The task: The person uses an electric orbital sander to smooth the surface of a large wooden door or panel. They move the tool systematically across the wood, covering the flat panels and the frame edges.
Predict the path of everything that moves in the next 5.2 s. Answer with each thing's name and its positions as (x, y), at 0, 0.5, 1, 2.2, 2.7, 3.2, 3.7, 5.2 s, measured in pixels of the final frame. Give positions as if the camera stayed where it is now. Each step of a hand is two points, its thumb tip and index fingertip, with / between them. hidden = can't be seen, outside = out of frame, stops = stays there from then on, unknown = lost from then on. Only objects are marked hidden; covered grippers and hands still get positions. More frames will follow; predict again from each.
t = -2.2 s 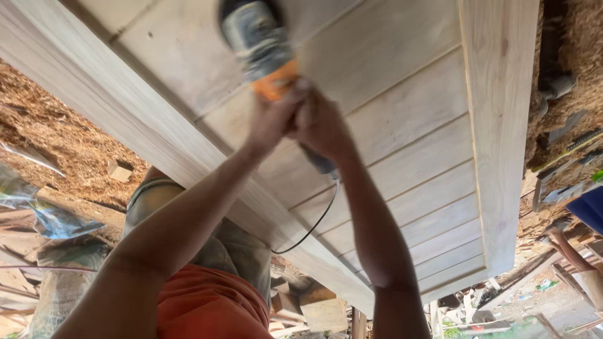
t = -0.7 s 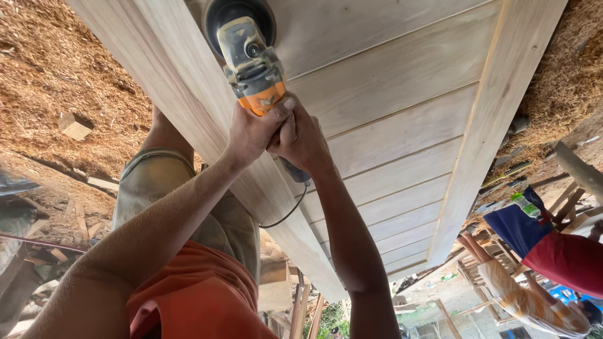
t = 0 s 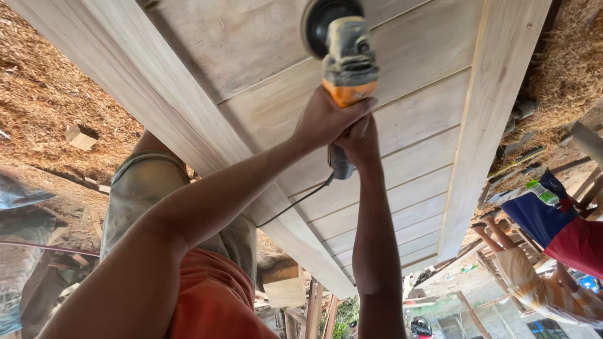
orange and gray electric sander: (350, 92) (442, 44) (473, 17) (235, 121) (323, 69) (428, 4) (274, 101) (419, 67)
left hand: (370, 104)/(362, 91) (467, 62)/(450, 54) unknown
right hand: (326, 125)/(346, 98) (407, 82)/(426, 61) (458, 23)/(472, 6) (254, 141)/(259, 109) (324, 102)/(330, 79) (385, 60)/(410, 36) (281, 125)/(288, 99) (388, 100)/(414, 82)

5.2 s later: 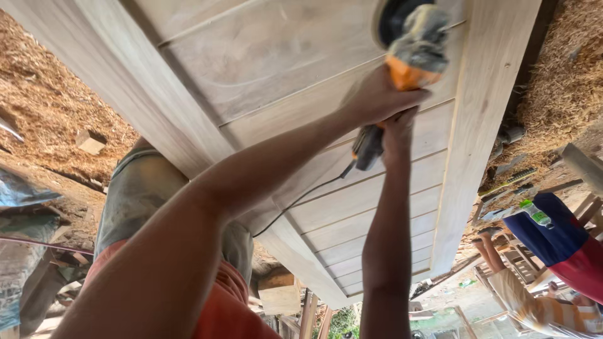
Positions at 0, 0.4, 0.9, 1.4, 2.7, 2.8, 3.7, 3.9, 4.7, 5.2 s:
orange and gray electric sander: (411, 75) (250, 117) (218, 145) (177, 60) (205, 45) (237, 15) outside outside (469, 50) (396, 117)
left hand: (426, 96)/(414, 77) (270, 123)/(266, 116) (237, 145)/(236, 142) (183, 60)/(191, 67) (210, 35)/(214, 31) (245, 17)/(246, 10) (471, 10)/(455, 5) outside (492, 76)/(479, 66) (415, 133)/(405, 125)
right hand: (380, 107)/(407, 90) (251, 147)/(263, 120) (230, 163)/(233, 142) (192, 102)/(204, 81) (222, 85)/(232, 49) (236, 67)/(251, 30) (393, 37)/(451, 7) (410, 17)/outside (435, 91)/(478, 64) (372, 148)/(406, 122)

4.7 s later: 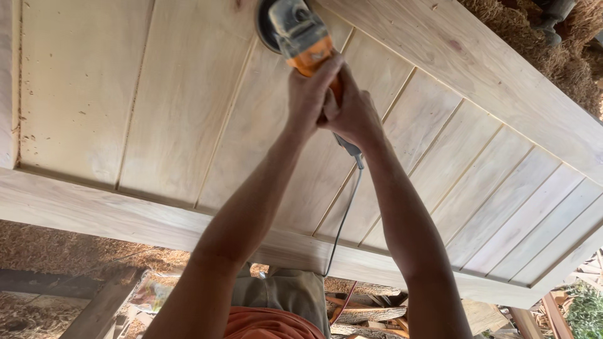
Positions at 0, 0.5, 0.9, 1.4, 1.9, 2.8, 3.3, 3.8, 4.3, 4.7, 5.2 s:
orange and gray electric sander: (312, 57) (323, 128) (258, 209) (304, 63) (216, 160) (145, 152) (176, 80) outside (156, 125) (136, 165) (202, 166)
left hand: (337, 62)/(334, 57) (340, 132)/(337, 128) (277, 203)/(276, 195) (319, 70)/(319, 71) (233, 155)/(234, 149) (146, 148)/(154, 140) (180, 80)/(190, 77) outside (157, 124)/(171, 122) (138, 164)/(149, 158) (202, 166)/(205, 159)
right hand: (314, 100)/(338, 54) (323, 162)/(340, 123) (280, 220)/(273, 187) (296, 102)/(313, 68) (243, 177)/(237, 143) (171, 169)/(166, 130) (203, 122)/(198, 76) (252, 54)/outside (188, 157)/(177, 118) (163, 186)/(152, 147) (221, 191)/(219, 154)

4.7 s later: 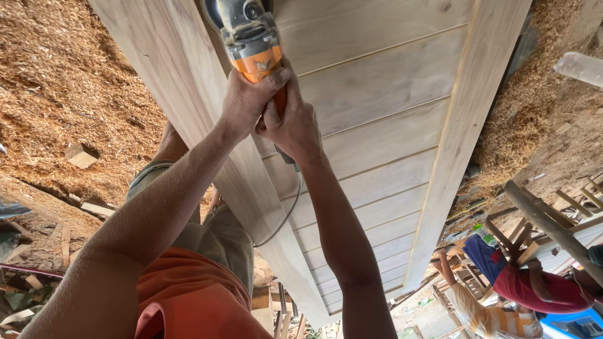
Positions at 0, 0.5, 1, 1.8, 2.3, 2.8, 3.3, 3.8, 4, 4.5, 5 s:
orange and gray electric sander: (259, 64) (308, 118) (310, 93) (483, 55) (495, 73) (363, 119) (286, 120) (270, 13) outside (264, 34) (465, 3)
left hand: (283, 74)/(282, 71) (329, 125)/(324, 117) (336, 103)/(333, 101) (497, 73)/(480, 70) (509, 90)/(492, 83) (384, 130)/(376, 120) (305, 124)/(301, 115) (293, 20)/(292, 27) outside (287, 32)/(285, 31) (471, 26)/(450, 16)
right hand: (262, 107)/(287, 60) (298, 150)/(324, 117) (315, 119)/(331, 94) (440, 93)/(474, 68) (450, 106)/(484, 86) (346, 148)/(368, 124) (280, 149)/(305, 109) (269, 78)/(299, 26) (265, 42)/outside (265, 85)/(296, 38) (392, 63)/(446, 30)

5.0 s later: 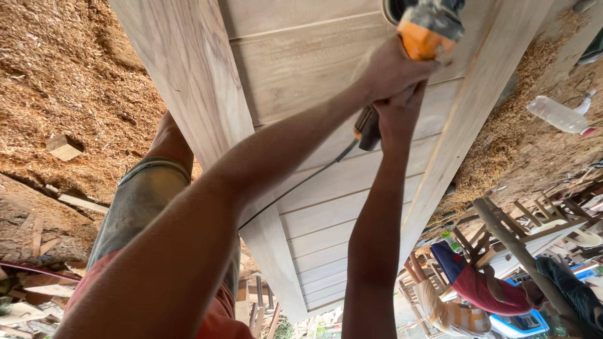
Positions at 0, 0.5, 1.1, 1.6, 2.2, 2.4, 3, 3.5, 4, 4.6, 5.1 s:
orange and gray electric sander: (424, 42) (336, 83) (460, 70) (465, 43) (343, 16) (270, 23) (420, 6) (451, 59) (475, 114) (436, 189) (341, 201)
left hand: (429, 64)/(412, 52) (362, 92)/(356, 88) (477, 88)/(462, 84) (491, 45)/(485, 35) (369, 30)/(362, 34) (299, 30)/(299, 31) (449, 22)/(430, 27) (464, 43)/(451, 51) (489, 131)/(476, 127) (445, 205)/(433, 195) (363, 207)/(358, 200)
right hand: (360, 93)/(409, 64) (328, 119)/(354, 84) (418, 109)/(453, 81) (436, 70)/(477, 41) (328, 75)/(360, 33) (281, 69)/(302, 23) (391, 63)/(427, 24) (446, 60)/(467, 51) (444, 143)/(470, 122) (405, 209)/(427, 194) (348, 219)/(357, 197)

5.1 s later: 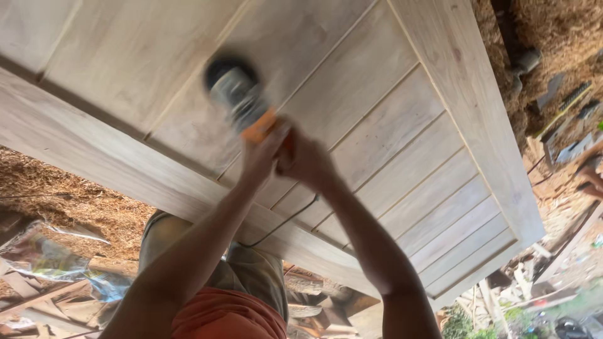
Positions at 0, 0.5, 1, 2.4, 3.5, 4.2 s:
orange and gray electric sander: (259, 127) (217, 74) (74, 48) (225, 191) (54, 51) (180, 138)
left hand: (285, 124)/(284, 120) (235, 83)/(242, 85) (51, 54)/(74, 50) (237, 193)/(237, 179) (55, 56)/(78, 61) (176, 143)/(187, 137)
right hand: (281, 147)/(289, 119) (235, 111)/(248, 80) (122, 69)/(136, 74) (230, 193)/(231, 177) (83, 67)/(98, 63) (198, 142)/(200, 132)

